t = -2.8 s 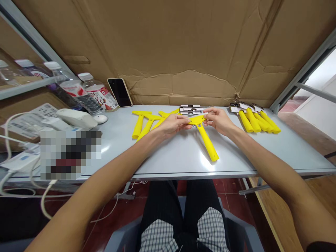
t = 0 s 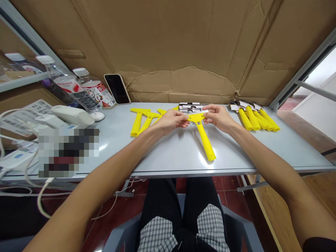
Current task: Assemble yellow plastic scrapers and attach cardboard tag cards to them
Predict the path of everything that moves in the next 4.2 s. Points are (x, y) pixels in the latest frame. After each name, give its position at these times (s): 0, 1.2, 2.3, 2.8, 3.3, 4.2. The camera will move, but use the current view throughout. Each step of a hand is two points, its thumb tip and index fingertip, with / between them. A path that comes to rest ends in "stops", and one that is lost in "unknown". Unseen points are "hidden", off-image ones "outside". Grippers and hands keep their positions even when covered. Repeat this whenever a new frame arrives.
yellow scraper handle: (204, 138) (189, 140) (188, 139) (198, 141) (204, 146) (202, 141)
yellow plastic clamp plate: (196, 118) (191, 121) (191, 119) (196, 119) (198, 124) (196, 119)
left hand: (189, 118)/(189, 121) (185, 118)/(185, 120) (184, 116)/(184, 118) (189, 116)/(190, 120) (195, 119)/(195, 125) (192, 116)/(193, 121)
right hand: (202, 116)/(203, 110) (209, 116)/(206, 117) (203, 127)/(199, 127) (203, 112)/(203, 114) (195, 120)/(195, 121) (201, 115)/(196, 113)

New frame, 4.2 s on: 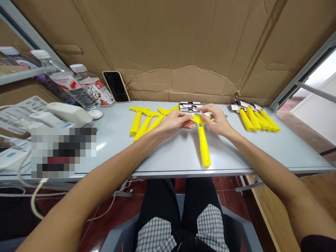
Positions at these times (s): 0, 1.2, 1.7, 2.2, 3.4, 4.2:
yellow scraper handle: (203, 141) (191, 134) (184, 126) (184, 124) (178, 132) (178, 131)
yellow plastic clamp plate: (197, 119) (195, 115) (195, 113) (194, 113) (191, 109) (190, 109)
metal scraper blade: (196, 113) (196, 111) (196, 109) (195, 108) (192, 104) (191, 103)
left hand: (193, 116)/(194, 120) (191, 114)/(185, 107) (190, 121)/(192, 111) (191, 120)/(192, 115) (191, 120)/(185, 117) (191, 120)/(187, 117)
right hand: (202, 115)/(197, 113) (203, 116)/(203, 117) (200, 117)/(203, 117) (197, 115)/(202, 117) (205, 114)/(205, 118) (202, 111)/(201, 113)

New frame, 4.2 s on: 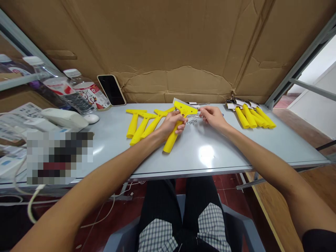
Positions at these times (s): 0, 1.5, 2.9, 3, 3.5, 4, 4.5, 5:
yellow scraper handle: (174, 132) (184, 128) (180, 142) (178, 142) (178, 142) (178, 140) (170, 134) (172, 135)
yellow plastic clamp plate: (185, 109) (196, 124) (196, 126) (195, 126) (196, 125) (199, 121) (201, 132) (200, 136)
metal scraper blade: (186, 104) (201, 124) (198, 125) (197, 125) (195, 121) (199, 120) (204, 130) (204, 122)
left hand: (186, 120)/(183, 118) (190, 128)/(194, 118) (194, 123)/(193, 126) (193, 122)/(192, 126) (193, 122)/(192, 125) (192, 120)/(190, 123) (184, 115)/(182, 117) (189, 114)/(186, 117)
right hand: (197, 110)/(197, 113) (192, 118)/(196, 117) (191, 120)/(193, 122) (191, 120)/(193, 122) (193, 121)/(195, 119) (194, 124)/(196, 119) (199, 137)/(199, 129) (197, 124)/(201, 120)

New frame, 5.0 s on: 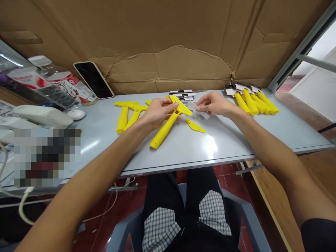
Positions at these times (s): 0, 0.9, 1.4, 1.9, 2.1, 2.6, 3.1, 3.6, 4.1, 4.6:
yellow scraper handle: (166, 127) (173, 135) (169, 134) (170, 133) (170, 132) (169, 133) (169, 133) (168, 132) (167, 130) (173, 137)
metal scraper blade: (200, 111) (191, 110) (186, 108) (185, 103) (187, 106) (191, 97) (198, 96) (188, 99) (189, 100) (196, 99)
left hand: (183, 103)/(180, 107) (195, 109)/(187, 114) (185, 103)/(180, 109) (186, 102)/(182, 109) (185, 103)/(182, 108) (188, 103)/(184, 109) (189, 103)/(184, 109) (185, 101)/(181, 106) (181, 98)/(178, 103) (195, 108)/(189, 114)
right hand: (193, 113)/(197, 109) (184, 111)/(189, 110) (184, 113)/(188, 113) (187, 110)/(198, 107) (187, 111)/(198, 107) (191, 108)/(191, 98) (191, 98)/(200, 95) (189, 95)/(195, 100) (190, 101)/(195, 97) (194, 90)/(204, 87)

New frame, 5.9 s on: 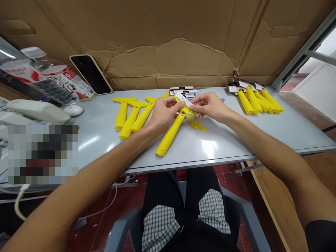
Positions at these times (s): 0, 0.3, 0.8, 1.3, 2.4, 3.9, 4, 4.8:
yellow scraper handle: (172, 132) (171, 132) (171, 131) (169, 130) (190, 126) (192, 131) (192, 132) (193, 138)
yellow plastic clamp plate: (197, 125) (197, 125) (197, 125) (197, 125) (197, 125) (164, 97) (162, 90) (184, 109)
metal scraper blade: (186, 102) (188, 105) (188, 104) (180, 98) (185, 94) (183, 100) (183, 101) (183, 105)
left hand: (191, 101)/(185, 105) (189, 101)/(184, 106) (189, 101)/(183, 105) (183, 97)/(177, 102) (176, 90)/(179, 97) (163, 102)/(162, 98) (162, 96)/(161, 92) (186, 109)/(182, 109)
right hand: (183, 109)/(191, 108) (183, 111)/(190, 110) (182, 109)/(189, 109) (185, 106)/(191, 108) (193, 98)/(199, 100) (192, 103)/(198, 105) (192, 104)/(197, 105) (188, 109)/(192, 111)

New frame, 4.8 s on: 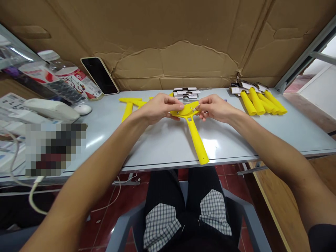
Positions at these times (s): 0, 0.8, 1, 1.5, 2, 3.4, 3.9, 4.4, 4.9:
yellow scraper handle: (196, 138) (198, 138) (198, 137) (199, 137) (199, 130) (177, 123) (176, 122) (173, 118) (178, 117)
yellow plastic clamp plate: (188, 109) (189, 110) (190, 111) (187, 112) (189, 105) (190, 104) (189, 102) (187, 98) (193, 104)
metal scraper blade: (186, 106) (189, 106) (189, 106) (189, 106) (190, 100) (193, 100) (192, 98) (189, 94) (196, 102)
left hand: (189, 109)/(185, 110) (190, 114)/(184, 107) (190, 114)/(183, 106) (191, 114)/(184, 106) (185, 103)/(182, 108) (187, 114)/(189, 102) (188, 113)/(189, 106) (182, 110)/(185, 101) (185, 114)/(190, 104)
right hand: (191, 109)/(195, 112) (193, 111)/(196, 111) (195, 108)/(194, 110) (191, 109)/(194, 113) (196, 104)/(197, 105) (194, 110)/(198, 108) (192, 109)/(196, 108) (193, 93)/(196, 101) (193, 102)/(194, 99)

